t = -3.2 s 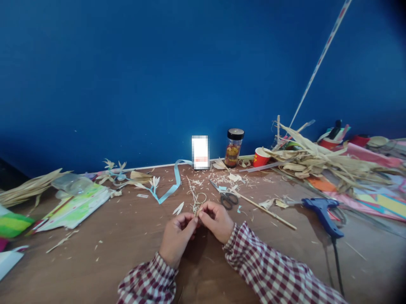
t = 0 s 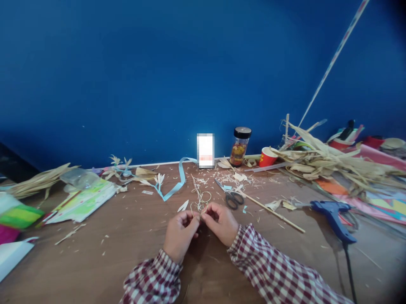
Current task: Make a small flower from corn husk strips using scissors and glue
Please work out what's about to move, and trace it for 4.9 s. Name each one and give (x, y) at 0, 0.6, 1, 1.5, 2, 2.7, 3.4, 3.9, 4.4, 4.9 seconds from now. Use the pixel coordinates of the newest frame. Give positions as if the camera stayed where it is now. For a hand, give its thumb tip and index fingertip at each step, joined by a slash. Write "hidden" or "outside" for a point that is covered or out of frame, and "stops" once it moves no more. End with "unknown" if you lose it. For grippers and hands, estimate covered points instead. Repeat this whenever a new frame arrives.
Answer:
black-handled scissors: (231, 198) (231, 198) (231, 198) (231, 198) (231, 198) (231, 198) (231, 198) (227, 194) (226, 193) (216, 206)
small corn husk flower piece: (200, 214) (201, 213) (200, 213) (201, 215) (201, 214) (202, 215) (202, 211) (200, 209) (197, 206) (189, 204)
left hand: (201, 215)/(200, 218) (202, 216)/(202, 219) (203, 216)/(201, 220) (204, 219)/(199, 220) (203, 219)/(203, 222) (203, 218)/(202, 221) (203, 215)/(201, 221) (199, 214)/(198, 220) (196, 211)/(194, 217) (188, 206)/(187, 209)
right hand: (203, 214)/(203, 218) (204, 215)/(203, 217) (204, 217)/(203, 218) (204, 217)/(202, 218) (204, 216)/(204, 219) (205, 212)/(205, 214) (221, 194)/(221, 194) (232, 201)/(232, 199) (228, 197)/(226, 189) (211, 220)/(211, 201)

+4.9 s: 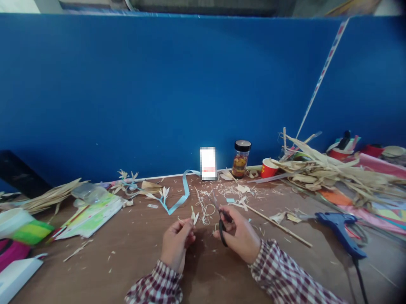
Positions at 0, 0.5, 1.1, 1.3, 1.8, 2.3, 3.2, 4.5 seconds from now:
black-handled scissors: (221, 220) (208, 234) (207, 236) (207, 236) (207, 236) (207, 236) (216, 225) (209, 232)
right hand: (217, 234)/(217, 214) (205, 253)/(209, 242) (205, 252)/(205, 237) (206, 251)/(205, 238) (206, 250)/(204, 237) (206, 250)/(204, 238) (213, 237)/(214, 223) (209, 251)/(210, 235)

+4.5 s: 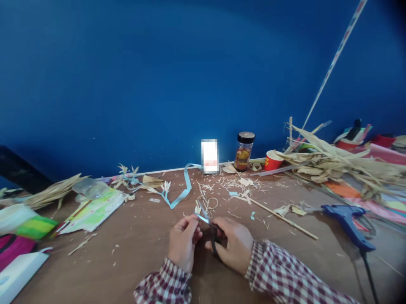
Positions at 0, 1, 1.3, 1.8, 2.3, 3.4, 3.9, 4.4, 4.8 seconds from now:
black-handled scissors: (211, 226) (211, 229) (211, 229) (211, 229) (211, 228) (235, 205) (233, 211) (240, 210) (240, 210)
small corn husk flower piece: (198, 211) (198, 212) (199, 213) (199, 212) (199, 211) (198, 211) (203, 214) (217, 221) (220, 224)
left hand: (200, 216)/(199, 220) (204, 220)/(204, 225) (205, 220)/(204, 225) (204, 220)/(204, 224) (204, 220)/(204, 224) (202, 216)/(201, 219) (205, 219)/(205, 225) (215, 227)/(215, 232) (218, 231)/(218, 236)
right hand: (211, 245)/(213, 229) (209, 244)/(212, 234) (209, 243)/(214, 235) (209, 243)/(211, 234) (209, 241)/(212, 234) (242, 213)/(237, 203) (237, 214)/(237, 211) (218, 225)/(217, 227) (225, 219)/(222, 221)

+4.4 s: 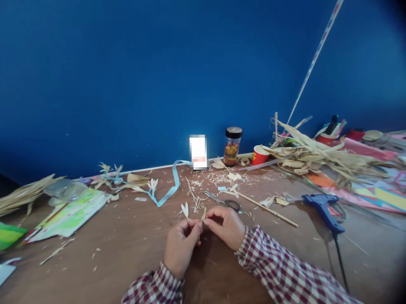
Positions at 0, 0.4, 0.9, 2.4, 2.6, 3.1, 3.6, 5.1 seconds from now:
small corn husk flower piece: (204, 216) (207, 219) (202, 218) (200, 221) (200, 221) (199, 220) (199, 220) (186, 210)
left hand: (202, 222)/(202, 227) (205, 226)/(205, 231) (203, 223)/(203, 227) (201, 222)/(200, 220) (201, 221)/(199, 221) (201, 220)/(199, 222) (200, 220)/(199, 223) (194, 215)/(192, 217)
right hand: (205, 220)/(204, 222) (212, 214)/(208, 216) (235, 190)/(232, 180) (204, 225)/(202, 225) (204, 224)/(203, 225) (204, 224)/(203, 224) (202, 226)/(201, 225) (225, 211)/(220, 195)

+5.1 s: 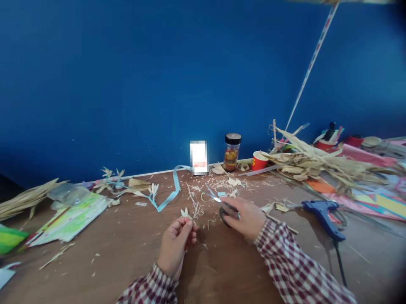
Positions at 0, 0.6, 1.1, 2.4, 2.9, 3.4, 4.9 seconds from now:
black-handled scissors: (224, 207) (205, 225) stops
right hand: (225, 216)/(220, 200) (206, 245)/(207, 230) (204, 247)/(210, 236) (203, 243)/(209, 237) stops

